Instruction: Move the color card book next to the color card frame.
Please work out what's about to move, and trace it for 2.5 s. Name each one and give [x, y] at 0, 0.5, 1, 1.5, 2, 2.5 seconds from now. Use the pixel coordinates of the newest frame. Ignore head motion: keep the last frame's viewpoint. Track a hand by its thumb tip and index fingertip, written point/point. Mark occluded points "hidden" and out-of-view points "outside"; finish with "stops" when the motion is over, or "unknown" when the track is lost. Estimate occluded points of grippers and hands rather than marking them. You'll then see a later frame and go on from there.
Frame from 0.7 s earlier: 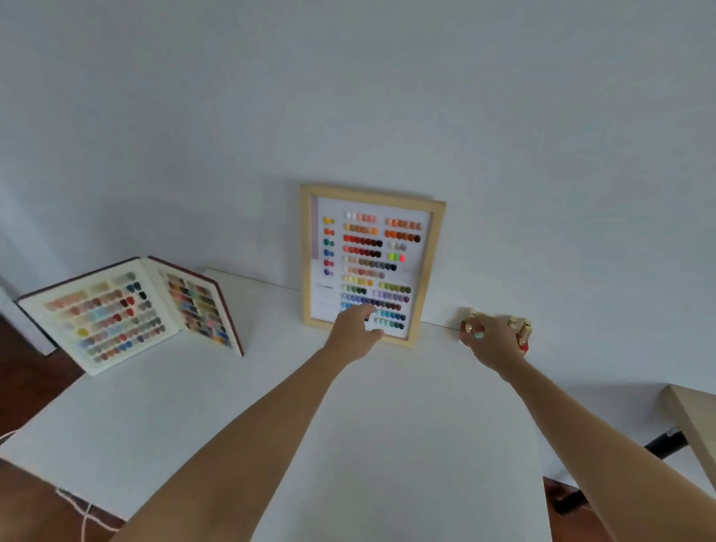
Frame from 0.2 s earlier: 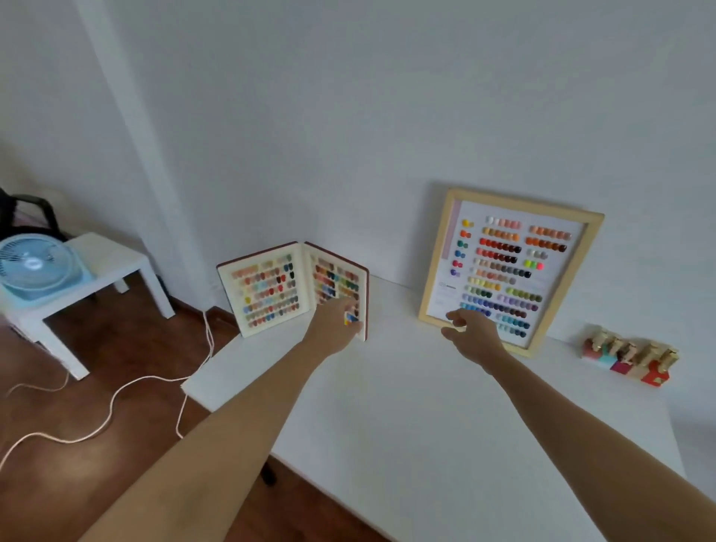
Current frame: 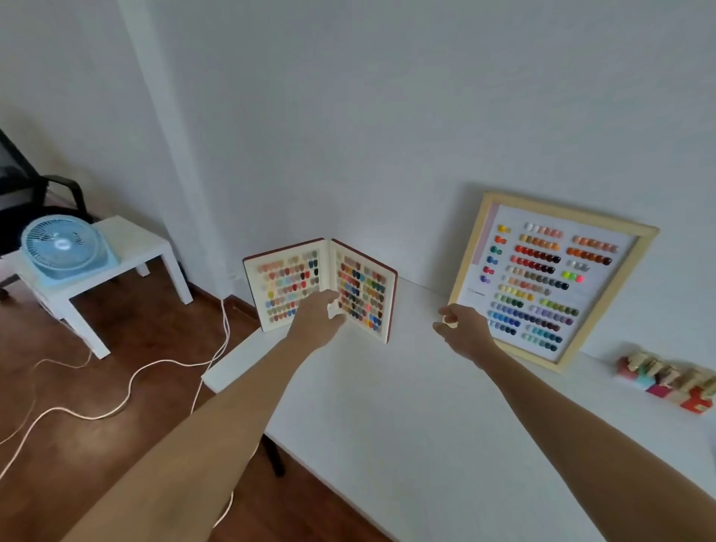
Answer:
open color card book with dark red cover: [326, 279] [327, 281] [334, 276] [373, 249] [379, 243] [371, 243]
left hand: [342, 315]/[336, 295] [278, 274]/[268, 251] [287, 241]/[285, 242] [337, 214]/[334, 217] [345, 210]/[341, 210] [339, 214]/[334, 216]
right hand: [437, 324]/[442, 313] [382, 275]/[389, 264] [395, 257]/[395, 264] [423, 241]/[423, 245] [425, 235]/[427, 238] [426, 227]/[423, 226]

